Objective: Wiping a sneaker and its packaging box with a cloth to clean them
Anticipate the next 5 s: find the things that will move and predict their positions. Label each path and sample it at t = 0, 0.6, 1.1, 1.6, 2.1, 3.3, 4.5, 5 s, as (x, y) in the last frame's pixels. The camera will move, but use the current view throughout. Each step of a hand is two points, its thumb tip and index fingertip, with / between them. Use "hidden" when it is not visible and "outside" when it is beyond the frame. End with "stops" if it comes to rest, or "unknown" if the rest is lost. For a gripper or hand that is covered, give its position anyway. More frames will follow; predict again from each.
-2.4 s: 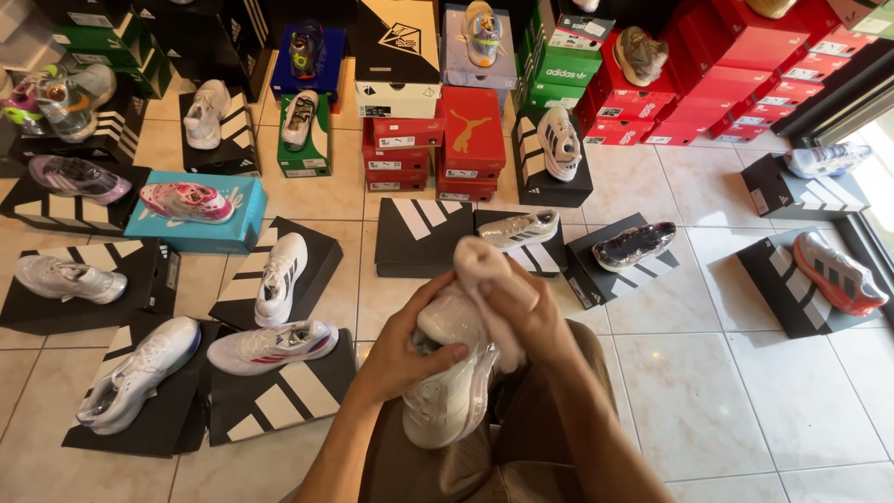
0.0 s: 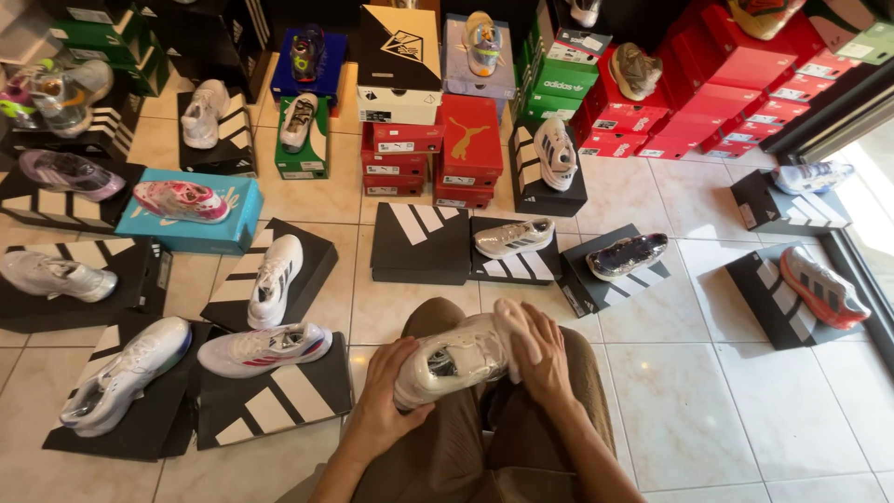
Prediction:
cream white sneaker: (451, 362) (461, 326) (478, 327) (452, 327) (469, 311) (447, 315) hidden (527, 238)
beige cleaning cloth: (514, 333) (393, 326) (434, 331) (478, 310) (423, 320) (519, 285) hidden (590, 247)
black Adidas shoebox with white stripes: (420, 242) (420, 242) (420, 242) (420, 242) (420, 242) (420, 242) (420, 256) (404, 284)
left hand: (433, 407)/(416, 343) (407, 380)/(387, 325) (443, 373)/(413, 317) (442, 364)/(417, 308) (440, 362)/(407, 310) (428, 356)/(396, 305) (379, 266)/(361, 270) (380, 313)/(369, 323)
right hand: (508, 334)/(505, 313) (393, 353)/(394, 308) (429, 345)/(419, 316) (465, 320)/(457, 310) (416, 345)/(410, 310) (515, 294)/(503, 283) unknown

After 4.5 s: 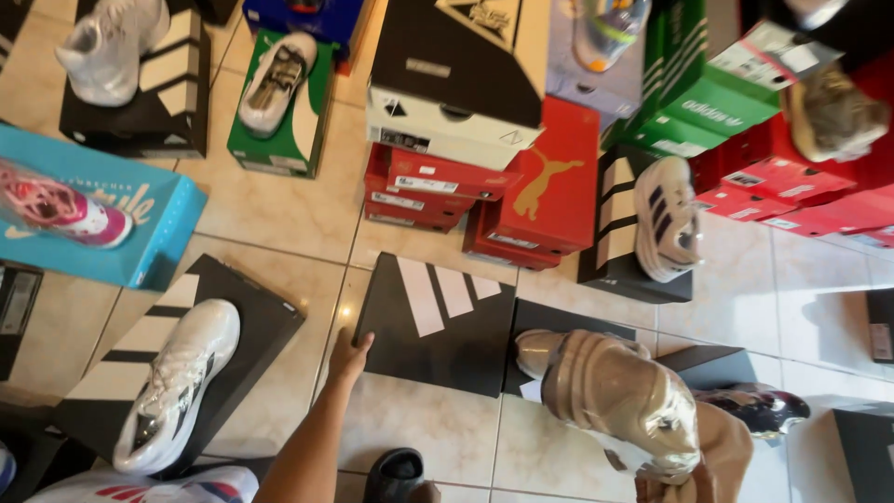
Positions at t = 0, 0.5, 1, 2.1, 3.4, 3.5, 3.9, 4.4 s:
cream white sneaker: hidden (608, 381) (543, 330) (427, 297) stops
beige cleaning cloth: hidden (703, 429) (638, 389) (511, 452) outside outside outside outside
black Adidas shoebox with white stripes: (436, 324) (401, 374) (386, 380) (342, 450) outside outside outside outside
left hand: (372, 336)/(346, 328) (354, 434)/(336, 435) (344, 366)/(317, 361) outside/(257, 455) outside outside outside outside

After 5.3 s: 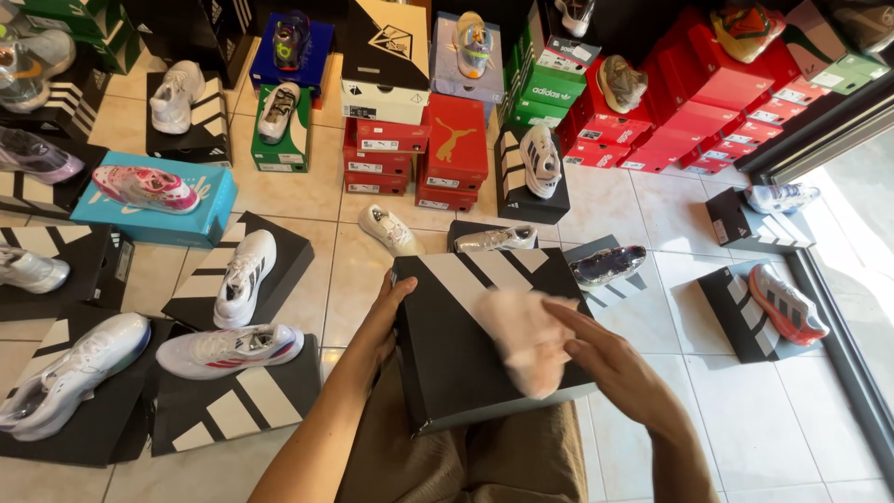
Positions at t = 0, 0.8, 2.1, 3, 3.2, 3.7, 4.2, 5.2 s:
beige cleaning cloth: (522, 338) (550, 289) (490, 310) (461, 261) (539, 274) (490, 291) (580, 304) (505, 272)
black Adidas shoebox with white stripes: (492, 335) (516, 331) (529, 339) (521, 335) (521, 335) (522, 336) (518, 338) (525, 351)
left hand: (417, 273)/(393, 268) (453, 290)/(416, 266) (483, 299)/(454, 259) (490, 298)/(437, 255) (476, 291)/(435, 256) (439, 273)/(422, 273) (451, 274)/(432, 269) (453, 281)/(434, 275)
right hand: (565, 333)/(550, 302) (524, 271)/(553, 256) (458, 354)/(450, 296) (452, 283)/(456, 239) (523, 277)/(540, 251) (475, 306)/(496, 268) (560, 314)/(582, 285) (489, 288)/(518, 255)

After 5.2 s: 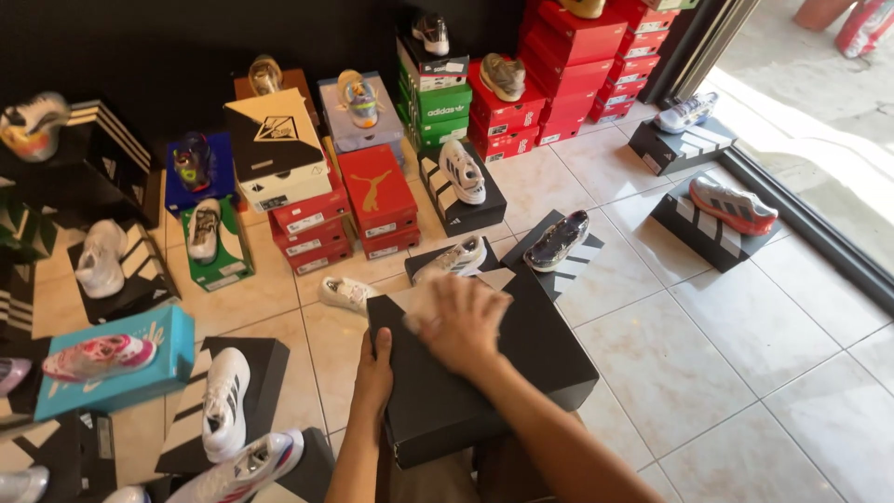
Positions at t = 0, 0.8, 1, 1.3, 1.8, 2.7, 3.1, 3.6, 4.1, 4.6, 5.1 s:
beige cleaning cloth: (433, 300) (415, 316) (424, 313) (461, 301) (463, 358) (491, 259) (453, 272) (443, 257) (348, 291) (536, 215) (386, 295)
black Adidas shoebox with white stripes: (482, 363) (475, 360) (466, 352) (469, 353) (462, 340) (454, 333) (451, 338) (449, 336) (460, 328) (462, 333) (454, 347)
left hand: (388, 329)/(376, 328) (379, 319)/(366, 323) (376, 313)/(362, 317) (383, 313)/(364, 316) (381, 314)/(358, 305) (384, 336)/(341, 310) (397, 386)/(339, 291) (399, 373)/(332, 285) (399, 376)/(356, 300) (406, 379)/(346, 289) (383, 328)/(327, 287)
right hand: (424, 321)/(440, 281) (408, 343)/(408, 303) (425, 330)/(418, 293) (443, 321)/(455, 285) (471, 403)/(448, 346) (501, 280)/(502, 245) (464, 297)/(456, 265) (451, 275)/(437, 255) (357, 315)/(347, 277) (543, 232)/(537, 222) (415, 321)/(392, 280)

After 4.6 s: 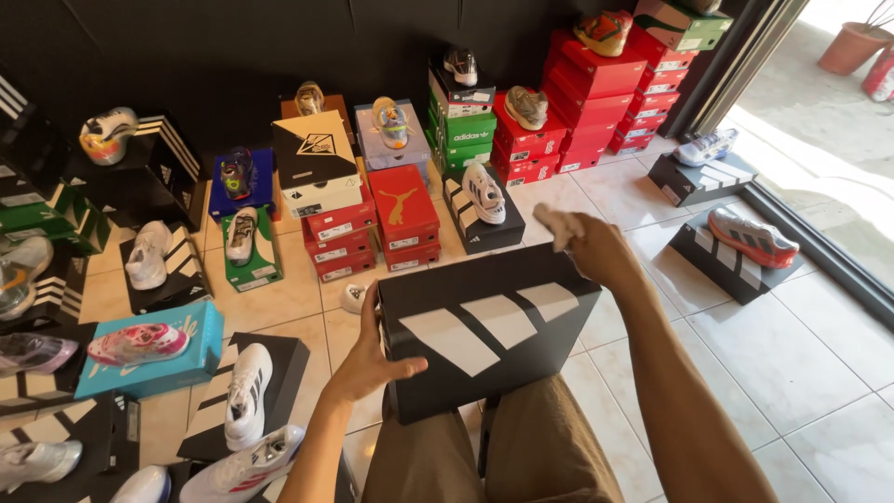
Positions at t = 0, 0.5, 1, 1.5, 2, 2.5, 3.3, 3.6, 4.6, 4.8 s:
beige cleaning cloth: (559, 225) (417, 284) (489, 313) (485, 337) (513, 315) (420, 347) (472, 278) (509, 252) (448, 310) (399, 339)
black Adidas shoebox with white stripes: (483, 331) (475, 345) (473, 390) (458, 359) (462, 357) (501, 353) (424, 345) (410, 342) (476, 365) (473, 365)
left hand: (429, 370)/(378, 284) (411, 320)/(361, 281) (384, 316)/(383, 341) (361, 322)/(363, 333) (412, 449)/(408, 378) (437, 411)/(403, 301) (381, 388)/(322, 311) (353, 397)/(296, 326) (405, 384)/(384, 359) (400, 385)/(378, 357)
right hand: (565, 241)/(559, 232) (442, 308)/(423, 271) (477, 335)/(485, 295) (488, 363)/(477, 322) (524, 331)/(517, 302) (437, 387)/(431, 309) (499, 304)/(486, 274) (526, 269)/(515, 273) (435, 326)/(453, 296) (411, 354)/(395, 315)

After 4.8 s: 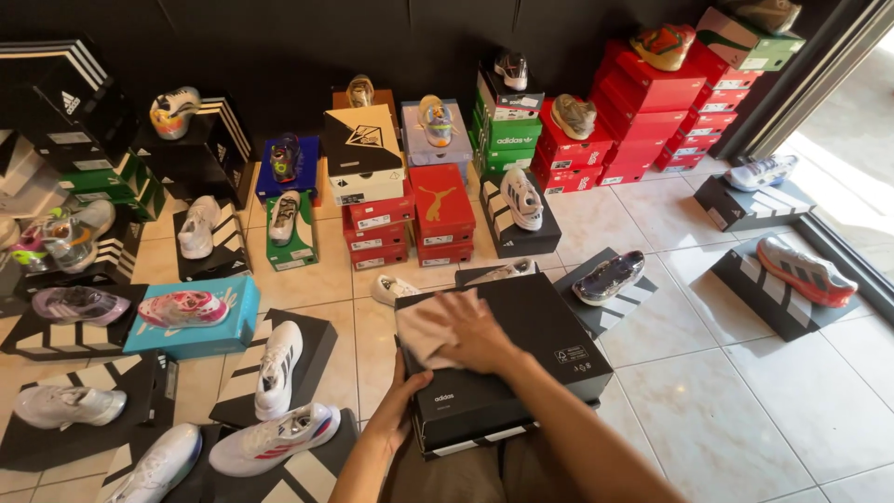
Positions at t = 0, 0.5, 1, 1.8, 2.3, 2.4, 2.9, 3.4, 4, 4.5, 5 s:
beige cleaning cloth: (427, 331) (422, 332) (478, 330) (452, 310) (550, 289) (534, 299) (497, 311) (496, 329) (575, 345) (612, 328) hidden
black Adidas shoebox with white stripes: (500, 363) (504, 363) (506, 360) (509, 362) (499, 368) (510, 367) (499, 363) (504, 355) (501, 355) (500, 342) (494, 364)
left hand: (427, 376)/(406, 347) (428, 367)/(409, 345) (422, 354)/(410, 339) (428, 361)/(416, 340) (426, 361)/(416, 341) (427, 358)/(419, 339) (429, 369)/(412, 341) (423, 343)/(421, 324) (424, 349)/(415, 336) (454, 369)/(440, 317) (535, 448)/(546, 330)
right hand: (438, 347)/(425, 307) (422, 354)/(423, 311) (465, 354)/(489, 316) (438, 328)/(464, 291) (539, 304)/(558, 277) (523, 314)/(548, 286) (497, 334)/(493, 294) (490, 355)/(493, 310) (569, 389)/(576, 327) (613, 342)/(610, 340) (572, 324)/(559, 305)

